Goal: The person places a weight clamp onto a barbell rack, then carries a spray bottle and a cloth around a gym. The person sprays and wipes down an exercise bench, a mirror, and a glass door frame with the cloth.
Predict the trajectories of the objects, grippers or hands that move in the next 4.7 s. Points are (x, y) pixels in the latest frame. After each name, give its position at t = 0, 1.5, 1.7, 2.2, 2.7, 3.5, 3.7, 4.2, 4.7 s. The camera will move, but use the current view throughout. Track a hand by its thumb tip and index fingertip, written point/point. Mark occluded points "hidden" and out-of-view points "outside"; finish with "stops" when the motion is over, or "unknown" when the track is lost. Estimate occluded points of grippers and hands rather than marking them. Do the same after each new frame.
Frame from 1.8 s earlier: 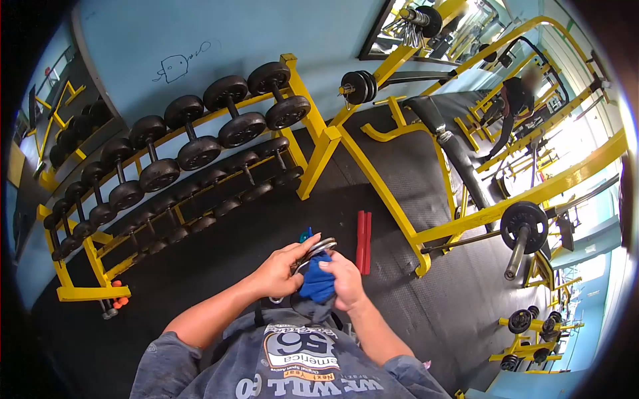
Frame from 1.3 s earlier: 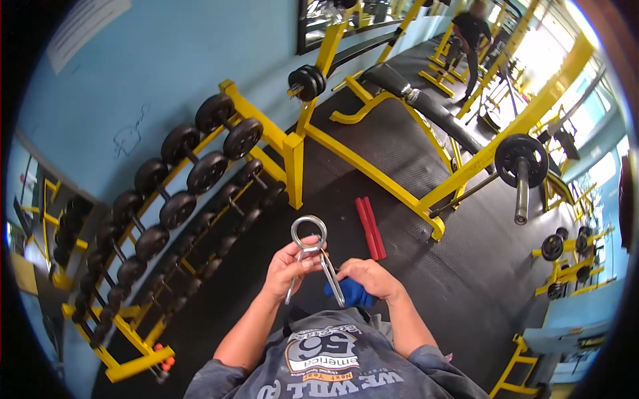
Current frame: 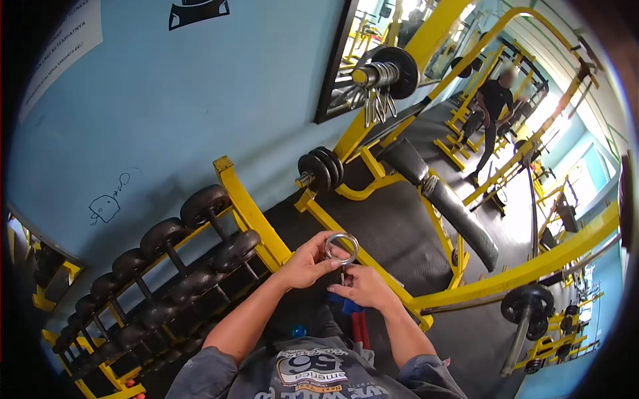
metal spring weight clamp: (343, 257) (317, 193) (315, 190) (303, 188) stops
blue and gray cloth: (347, 303) hidden hidden (342, 267) (336, 322) (341, 330) (337, 325) (310, 281) (305, 289)
red foam barbell pad: (360, 327) (360, 327) (360, 327) (360, 327) (360, 327) (353, 316) (337, 300) (303, 260) (282, 261)
left hand: (340, 267)/(342, 234) (307, 186)/(297, 177) (308, 185)/(298, 176) (352, 272)/(334, 253) (342, 319)/(336, 320) (352, 325)/(340, 326) (348, 314)/(345, 318) (313, 266)/(308, 271) (307, 276)/(295, 280)
right hand: (331, 292)/(343, 282) (306, 205)/(313, 199) (316, 224)/(324, 221) (340, 253)/(342, 258) (353, 320)/(355, 321) (358, 324)/(358, 322) (352, 310)/(348, 308) (322, 272)/(322, 272) (293, 272)/(296, 268)

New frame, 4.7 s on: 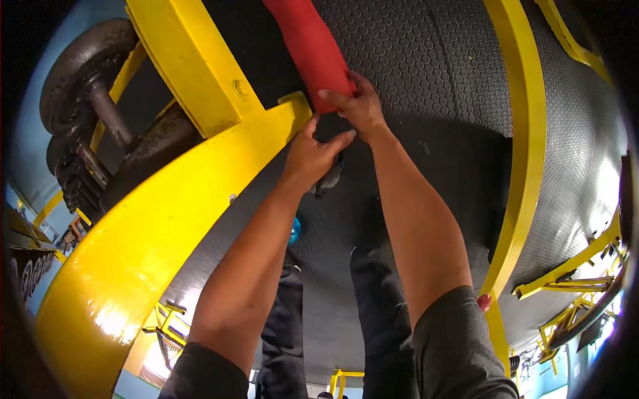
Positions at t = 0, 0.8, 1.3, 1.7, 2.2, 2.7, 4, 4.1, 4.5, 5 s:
blue and gray cloth: (327, 174) (308, 213) (240, 272) outside outside outside outside outside outside outside
blue spray bottle: (294, 230) (294, 230) (285, 230) (262, 357) outside outside outside outside outside outside
red foam barbell pad: (308, 45) (314, 82) (314, 82) (314, 82) hidden hidden hidden hidden hidden hidden
left hand: (354, 136)/(319, 119) (309, 224)/(298, 200) (249, 268)/(240, 244) outside/(224, 395) outside outside outside outside outside outside
right hand: (323, 94)/(347, 76) (315, 219)/(327, 208) (270, 254)/(283, 245) (241, 396)/(260, 384) outside outside outside outside outside outside

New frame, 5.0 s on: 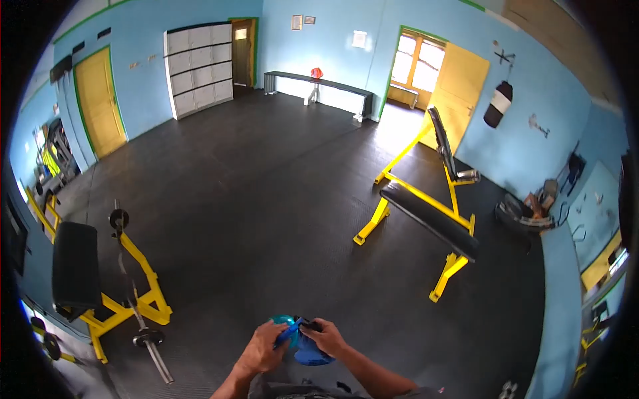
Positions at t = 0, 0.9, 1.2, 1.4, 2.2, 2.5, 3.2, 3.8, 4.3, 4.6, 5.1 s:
blue and gray cloth: (313, 348) hidden hidden hidden hidden hidden (392, 107) (399, 92) (411, 95) (416, 91) (418, 91)
blue spray bottle: (287, 331) hidden hidden hidden hidden hidden (382, 94) (389, 94) (401, 95) (405, 91) (409, 90)
left hand: (289, 342)/(285, 325) (305, 174)/(313, 172) (307, 144)/(313, 142) (310, 135)/(315, 135) (355, 94)/(359, 92) (363, 96)/(369, 94) (383, 94)/(386, 95) (392, 94)/(391, 95) (403, 95)/(402, 95) (407, 91)/(405, 91) (411, 90)/(409, 91)
right hand: (301, 328)/(303, 330) (321, 167)/(322, 167) (317, 130)/(316, 130) (329, 122)/(330, 122) (365, 110)/(364, 115) (368, 106)/(369, 110) (396, 107)/(393, 106) (398, 91)/(397, 92) (412, 94)/(412, 95) (416, 91)/(416, 92) (417, 90)/(416, 91)

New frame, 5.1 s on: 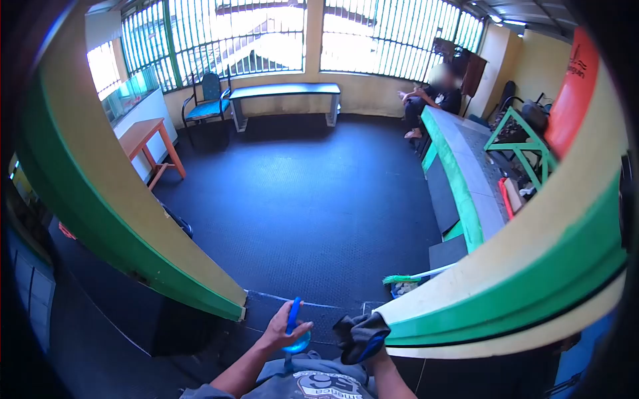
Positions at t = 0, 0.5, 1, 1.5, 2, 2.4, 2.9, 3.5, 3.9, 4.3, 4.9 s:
blue and gray cloth: (361, 337) (361, 243) (349, 187) (326, 135) (313, 118) (312, 106) (319, 97) (326, 90) (333, 79) (333, 78) (335, 90)
blue spray bottle: (295, 331) (304, 257) (302, 201) (290, 147) (289, 126) (292, 107) (295, 95) (303, 84) (313, 77) (317, 73) (324, 74)
left hand: (312, 327)/(300, 305) (318, 247)/(306, 236) (311, 193)/(299, 190) (299, 139)/(290, 139) (295, 118)/(285, 122) (297, 101)/(289, 104) (301, 92)/(297, 93) (308, 83)/(307, 84) (317, 76)/(316, 77) (321, 73)/(322, 74) (326, 74)/(330, 74)
right hand: (353, 332)/(352, 331) (349, 249)/(357, 239) (347, 183)/(343, 185) (324, 134)/(324, 135) (308, 123)/(308, 120) (309, 106)/(309, 107) (321, 94)/(315, 97) (324, 89)/(324, 90) (330, 78)/(331, 79) (332, 77)/(332, 79) (334, 89)/(336, 90)

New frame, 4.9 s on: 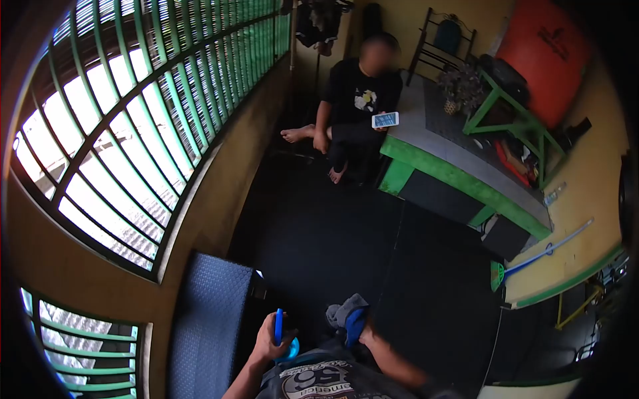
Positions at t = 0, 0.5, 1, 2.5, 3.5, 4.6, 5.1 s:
blue and gray cloth: (348, 317) (330, 311) (322, 298) (260, 271) (248, 255) (202, 279) (226, 282)
blue spray bottle: (284, 340) (274, 340) (264, 335) (244, 305) (226, 296) (201, 307) (204, 318)
left hand: (295, 334)/(281, 316) (286, 334)/(272, 316) (272, 331)/(261, 314) (248, 299)/(239, 290) (231, 296)/(226, 287) (205, 305)/(202, 295) (208, 314)/(205, 306)
right hand: (337, 318)/(337, 312) (316, 312)/(315, 307) (314, 295)/(316, 295) (251, 270)/(250, 270) (249, 265)/(248, 262) (198, 291)/(197, 287) (217, 294)/(216, 286)

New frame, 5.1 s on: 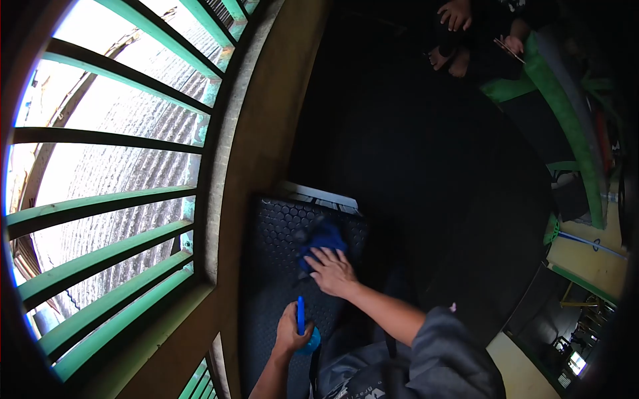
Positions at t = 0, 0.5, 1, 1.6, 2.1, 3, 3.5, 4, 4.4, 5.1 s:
blue and gray cloth: (321, 247) (341, 260) (339, 273) (359, 259) (335, 277) (285, 273) (314, 289) (303, 301) (309, 296) (271, 313)
blue spray bottle: (306, 330) (311, 327) (311, 335) (306, 337) (304, 330) (316, 351) (328, 368) (322, 373) (322, 384) (309, 390)
left hand: (311, 323)/(301, 305) (318, 326)/(307, 305) (315, 333)/(304, 313) (309, 332)/(298, 315) (306, 324)/(298, 313) (318, 346)/(309, 337) (330, 360)/(323, 354) (324, 370)/(316, 361) (323, 382)/(318, 374) (311, 387)/(303, 379)
right hand: (312, 273)/(306, 256) (332, 289)/(323, 276) (336, 294)/(325, 280) (337, 282)/(334, 266) (323, 303)/(311, 291) (274, 301)/(263, 286) (304, 310)/(297, 293) (290, 318)/(283, 301) (293, 296)/(290, 280) (245, 317)/(241, 298)

